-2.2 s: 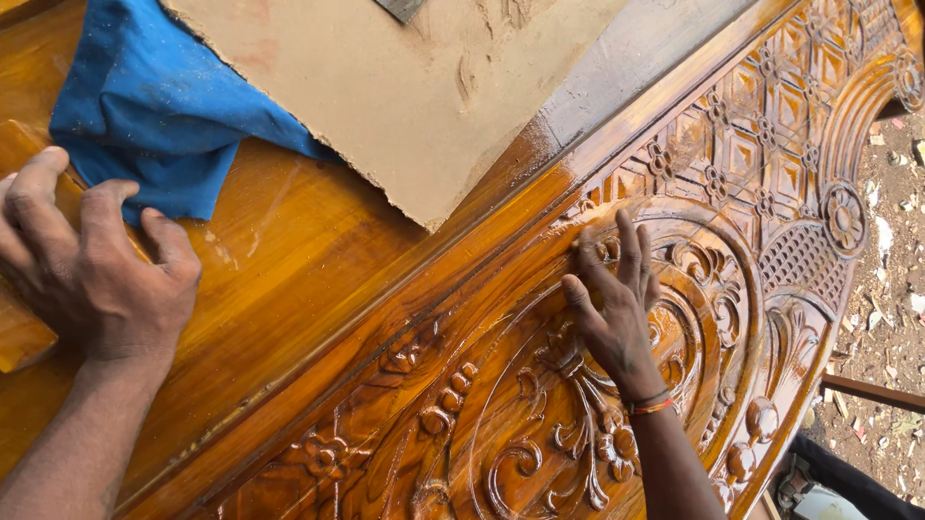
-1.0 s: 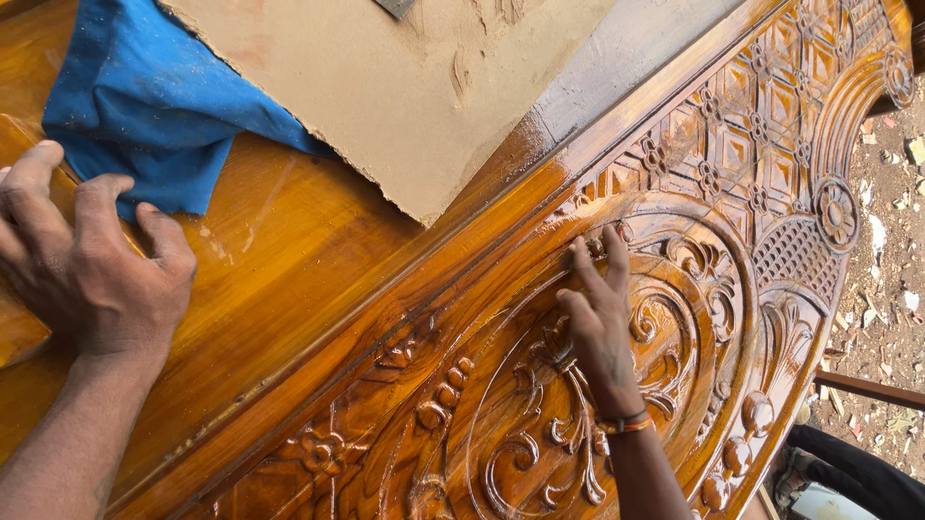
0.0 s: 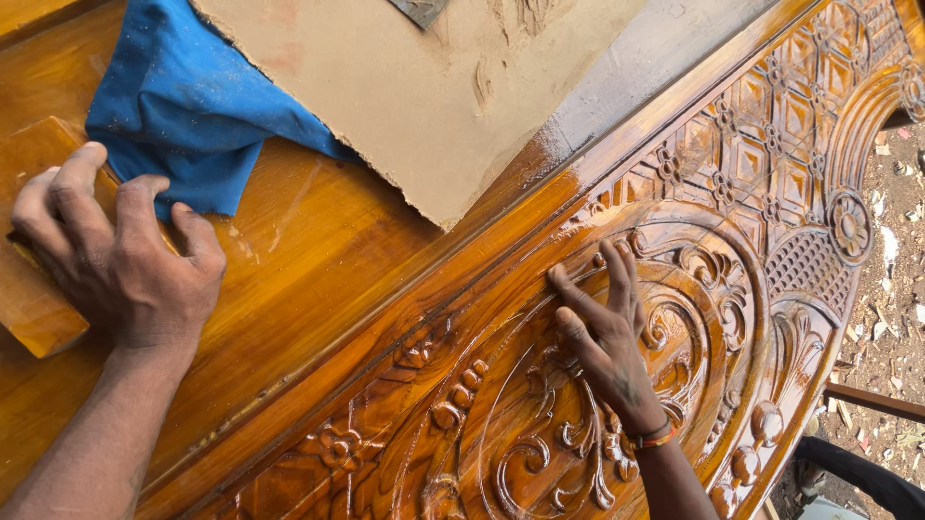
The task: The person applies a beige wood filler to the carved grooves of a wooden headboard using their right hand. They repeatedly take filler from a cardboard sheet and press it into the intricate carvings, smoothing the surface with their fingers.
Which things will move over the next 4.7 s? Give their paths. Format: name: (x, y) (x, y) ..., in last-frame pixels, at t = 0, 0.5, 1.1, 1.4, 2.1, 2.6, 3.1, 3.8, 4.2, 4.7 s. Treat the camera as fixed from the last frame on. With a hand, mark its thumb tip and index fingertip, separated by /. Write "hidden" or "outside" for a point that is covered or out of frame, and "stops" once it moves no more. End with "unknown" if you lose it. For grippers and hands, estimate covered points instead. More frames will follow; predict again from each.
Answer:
right hand: (564, 319)/(557, 280) (546, 288)/(586, 258) (576, 294)/(584, 256) (592, 304)/(566, 280) (567, 302)/(579, 263) (553, 279)/(571, 267) (573, 322)/(556, 284) (513, 298)/(547, 307) (545, 315)/(557, 265) (536, 318)/(557, 271)

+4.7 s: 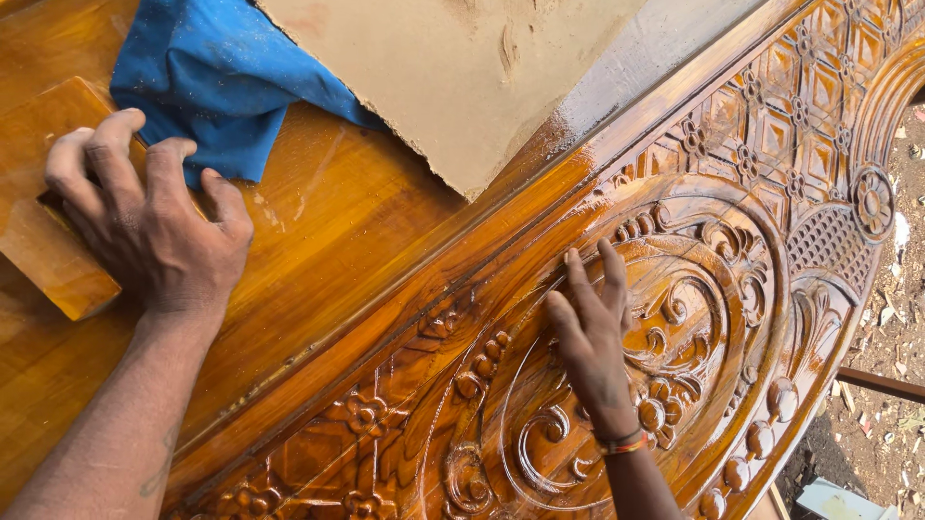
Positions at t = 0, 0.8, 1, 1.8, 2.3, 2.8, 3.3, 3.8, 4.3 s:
left hand: (188, 196)/(185, 185) (183, 198)/(177, 183) (181, 197)/(178, 183) (172, 206)/(164, 188) (169, 205)/(168, 188) (177, 204)/(172, 185) (177, 202)/(173, 182) (201, 204)/(177, 172) (185, 202)/(177, 177)
right hand: (552, 298)/(573, 255) (534, 325)/(543, 274) (567, 314)/(554, 279) (537, 310)/(561, 260) (544, 333)/(543, 285) (478, 354)/(519, 337) (545, 344)/(533, 297) (476, 362)/(527, 316) (524, 349)/(521, 316)

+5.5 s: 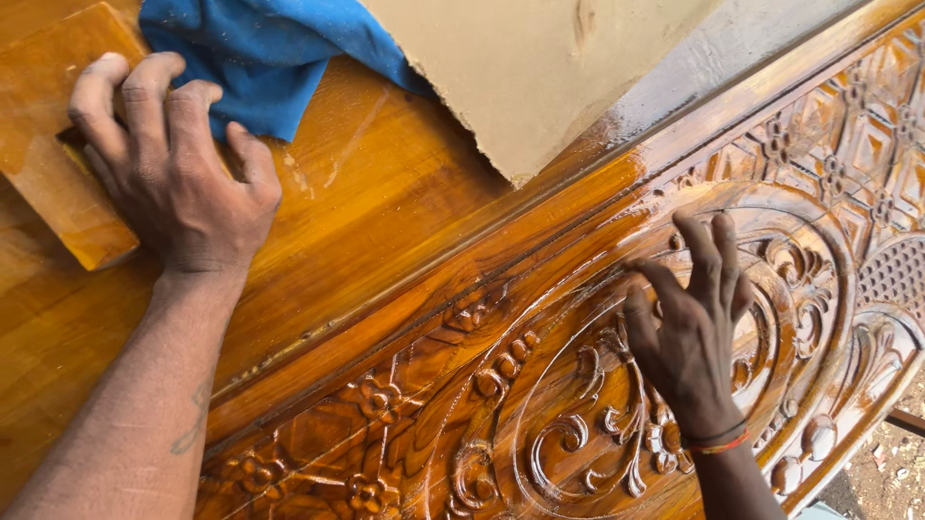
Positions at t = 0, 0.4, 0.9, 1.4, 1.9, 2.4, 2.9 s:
left hand: (212, 151)/(209, 124) (210, 151)/(207, 124) (210, 154)/(205, 124) (212, 149)/(209, 119) (204, 131)/(209, 108) (206, 128)/(211, 107) (205, 123)/(210, 105)
right hand: (628, 289)/(631, 271) (601, 333)/(570, 316) (558, 343)/(568, 298) (574, 325)/(584, 286) (599, 338)/(602, 288) (580, 315)/(592, 289) (567, 313)/(595, 268)

